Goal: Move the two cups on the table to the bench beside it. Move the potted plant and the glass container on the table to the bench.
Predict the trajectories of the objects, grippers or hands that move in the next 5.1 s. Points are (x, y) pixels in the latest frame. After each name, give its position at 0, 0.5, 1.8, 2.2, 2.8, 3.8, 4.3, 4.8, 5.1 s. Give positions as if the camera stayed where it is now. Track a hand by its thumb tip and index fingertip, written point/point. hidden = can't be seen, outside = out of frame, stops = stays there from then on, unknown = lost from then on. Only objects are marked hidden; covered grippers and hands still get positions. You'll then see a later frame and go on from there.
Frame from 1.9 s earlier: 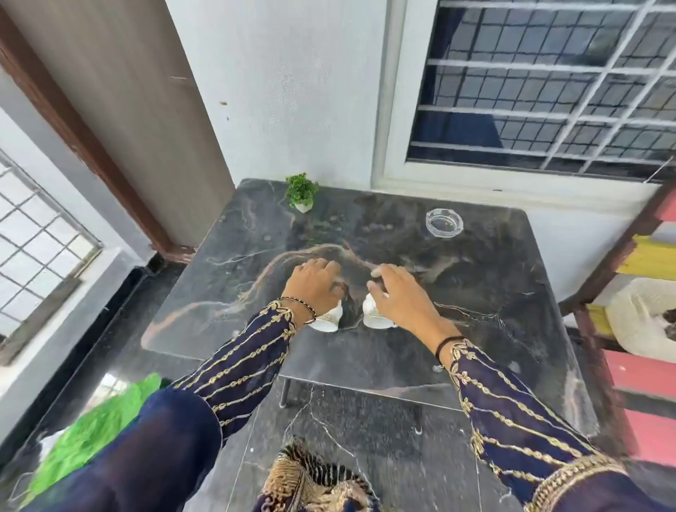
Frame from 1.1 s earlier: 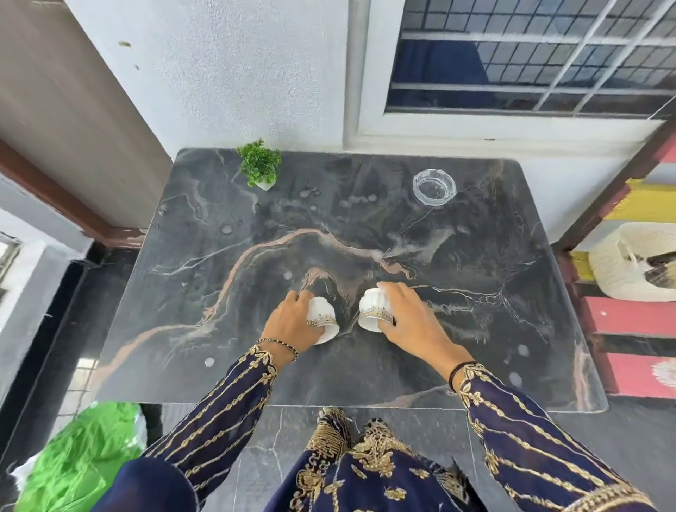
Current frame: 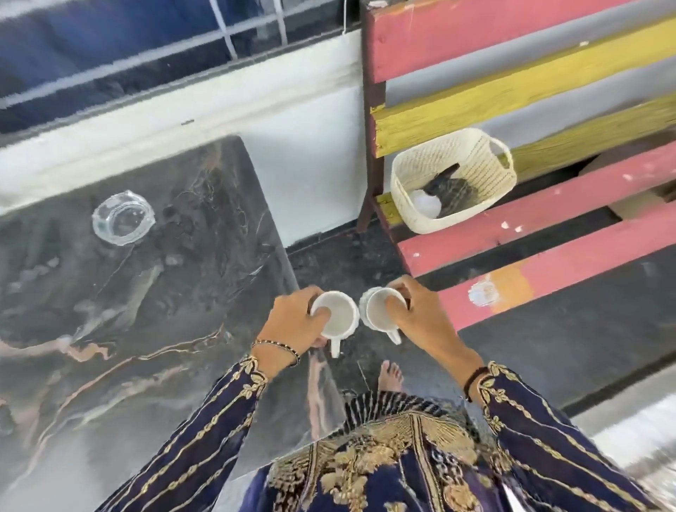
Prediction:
white cup: (335, 316) (452, 305) (459, 305) stops
white cup: (381, 309) (478, 301) hidden (489, 295) stops
small green potted plant: outside outside outside outside outside outside outside (103, 246) (253, 222)
clear glass dish: (124, 219) (124, 219) (124, 219) (124, 219) (124, 219) (109, 219) (138, 222) (212, 234) (328, 233)
left hand: (321, 311)/(328, 305) (445, 300)/(442, 293) (424, 279)/(412, 269) (277, 279)/(269, 264) outside outside outside (100, 251)/(81, 239) (263, 227)/(246, 212)
right hand: (387, 299)/(386, 294) (487, 300)/(488, 297) (454, 270)/(460, 266) (283, 268)/(289, 259) outside (93, 231)/(90, 234) (139, 222)/(152, 224) (227, 239)/(231, 241) (348, 235)/(351, 233)

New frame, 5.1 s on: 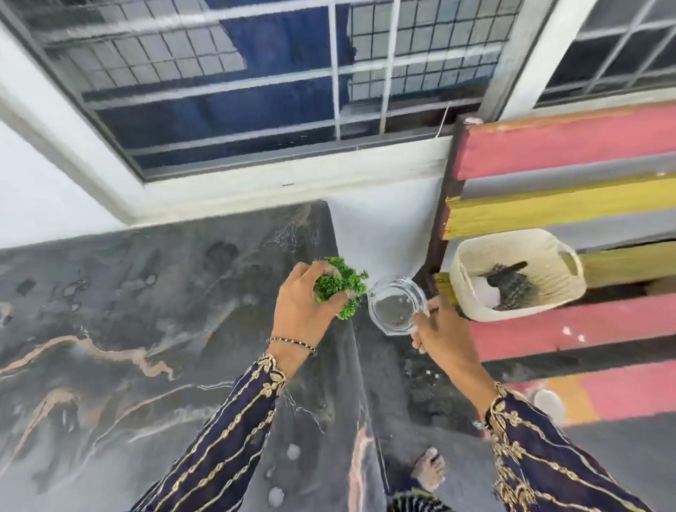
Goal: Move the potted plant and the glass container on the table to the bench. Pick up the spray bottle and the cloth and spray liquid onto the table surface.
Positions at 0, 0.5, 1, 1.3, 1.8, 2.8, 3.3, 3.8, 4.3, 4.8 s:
small green potted plant: (339, 286) (498, 332) (572, 351) (582, 349) (588, 343) (608, 326) stops
clear glass dish: (397, 306) (540, 351) (610, 384) (631, 389) (628, 388) (636, 375) stops
white spray bottle with black trigger: (490, 286) (490, 286) (490, 286) (490, 286) (490, 286) (490, 286) (490, 286) (490, 283) (486, 282) (512, 281)
left hand: (351, 294)/(339, 278) (515, 341)/(506, 323) (588, 356)/(581, 341) (599, 354)/(595, 341) (610, 344)/(605, 334) (624, 326)/(628, 313) (604, 300)/(608, 293) (503, 280)/(509, 274) (481, 279)/(487, 274) (491, 271)/(495, 269)
right hand: (417, 313)/(421, 311) (565, 372)/(568, 371) (636, 405)/(636, 402) (656, 405)/(658, 402) (654, 401)/(655, 399) (631, 350)/(625, 350) (593, 320)/(589, 315) (484, 285)/(491, 278) (477, 273)/(491, 262) (509, 247)/(502, 259)

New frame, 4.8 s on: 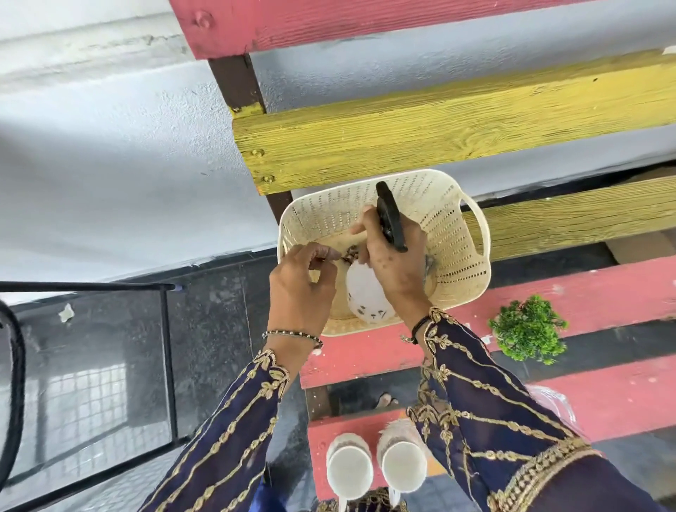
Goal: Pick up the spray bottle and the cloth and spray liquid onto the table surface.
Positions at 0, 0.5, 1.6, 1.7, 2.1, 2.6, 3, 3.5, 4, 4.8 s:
white spray bottle with black trigger: (375, 269) (438, 249) outside hidden hidden hidden hidden outside outside hidden
checkered cloth: (353, 254) (384, 263) outside hidden hidden hidden hidden hidden hidden hidden
left hand: (325, 260)/(335, 255) (371, 259)/(342, 248) unknown
right hand: (369, 210)/(361, 230) (424, 186)/(417, 212) unknown

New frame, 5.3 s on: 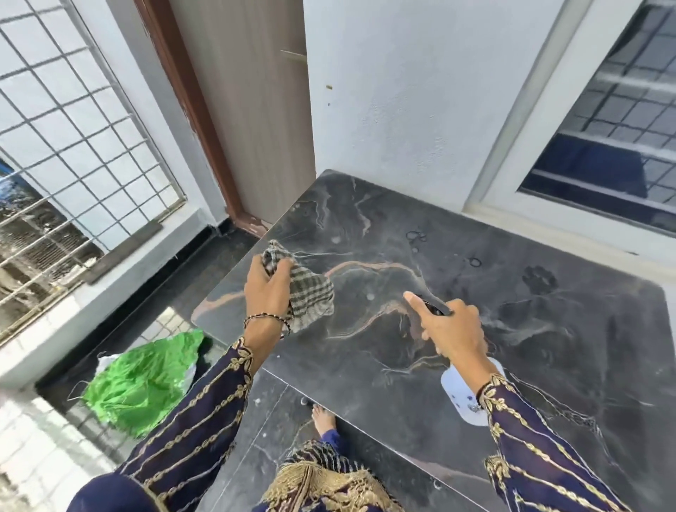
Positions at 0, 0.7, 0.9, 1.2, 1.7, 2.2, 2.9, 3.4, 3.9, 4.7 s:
white spray bottle with black trigger: (466, 376) (433, 268) (439, 258) (469, 269) (554, 330) (620, 425) outside outside (339, 494) (409, 429)
checkered cloth: (302, 288) (335, 236) (345, 230) (360, 235) (399, 260) (413, 297) (381, 330) (292, 324) (220, 318) (286, 292)
left hand: (289, 258)/(283, 267) (327, 214)/(324, 219) (338, 209)/(335, 213) (354, 214)/(352, 217) (393, 232)/(385, 239) (407, 265)/(401, 271) (380, 297)/(379, 285) (285, 291)/(280, 295) (207, 290)/(205, 293) (278, 261)/(275, 269)
right hand: (408, 289)/(429, 328) (401, 206)/(417, 240) (408, 197)/(424, 226) (456, 203)/(462, 239) (548, 247)/(544, 287) (616, 315)/(605, 360) (589, 449)/(599, 508) (429, 423)/(453, 474) (321, 369)/(348, 403) (393, 316)/(417, 349)

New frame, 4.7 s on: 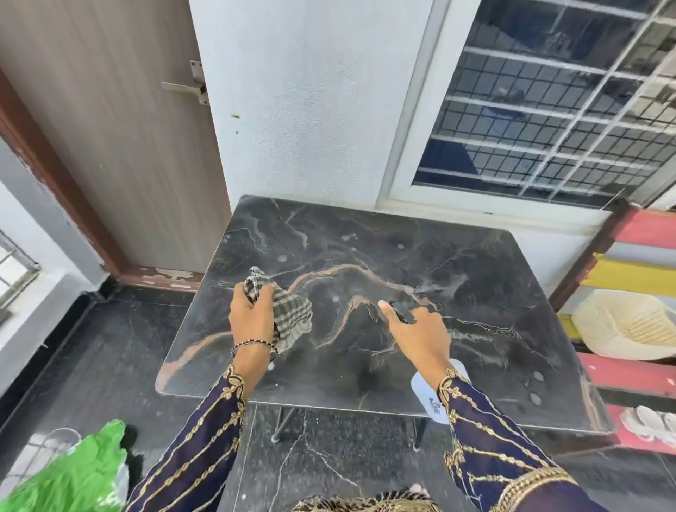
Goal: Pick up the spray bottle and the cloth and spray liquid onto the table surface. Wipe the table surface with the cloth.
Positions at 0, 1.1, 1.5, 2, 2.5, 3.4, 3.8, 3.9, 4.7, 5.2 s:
white spray bottle with black trigger: (432, 380) (638, 316) (664, 298) (631, 315) (632, 320) (639, 319) (639, 319) hidden hidden hidden
checkered cloth: (284, 312) (570, 275) (623, 285) (596, 301) (591, 310) (577, 294) (466, 306) (435, 316) (264, 347) (264, 341)
left hand: (268, 285)/(264, 294) (572, 253)/(552, 251) (624, 266)/(611, 264) (597, 286)/(585, 285) (591, 294)/(577, 288) (576, 270)/(563, 264) (456, 263)/(458, 276) (422, 270)/(428, 283) (178, 351)/(186, 351) (152, 343)/(157, 345)
right hand: (383, 300)/(403, 322) (592, 272)/(602, 296) (641, 274)/(657, 284) (613, 303)/(647, 309) (617, 320)/(640, 319) (583, 278)/(578, 275) (461, 289)/(457, 289) (427, 296)/(420, 300) (265, 347)/(263, 352) (234, 357)/(248, 325)

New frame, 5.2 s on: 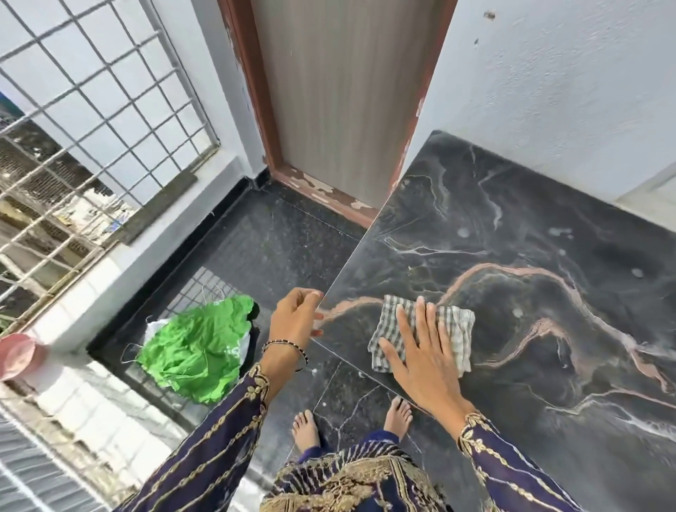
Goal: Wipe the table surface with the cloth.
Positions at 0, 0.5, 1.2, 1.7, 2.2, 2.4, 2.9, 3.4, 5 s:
checkered cloth: (423, 336) (347, 335) (354, 315) (403, 228) (438, 163) (448, 151) (480, 159) (482, 183) (481, 277)
left hand: (317, 294)/(322, 299) (297, 286)/(303, 291) (307, 290)/(315, 290) (383, 260)/(388, 255) (413, 240)/(417, 178) (413, 213)/(412, 183) (418, 197)/(408, 185) (414, 217)/(411, 182) (446, 287)/(445, 263)
right hand: (387, 340)/(407, 306) (314, 344)/(328, 309) (331, 331)/(318, 307) (382, 239)/(375, 216) (416, 169)/(414, 150) (422, 153)/(423, 135) (455, 164)/(457, 144) (453, 188)/(456, 166) (453, 291)/(444, 264)

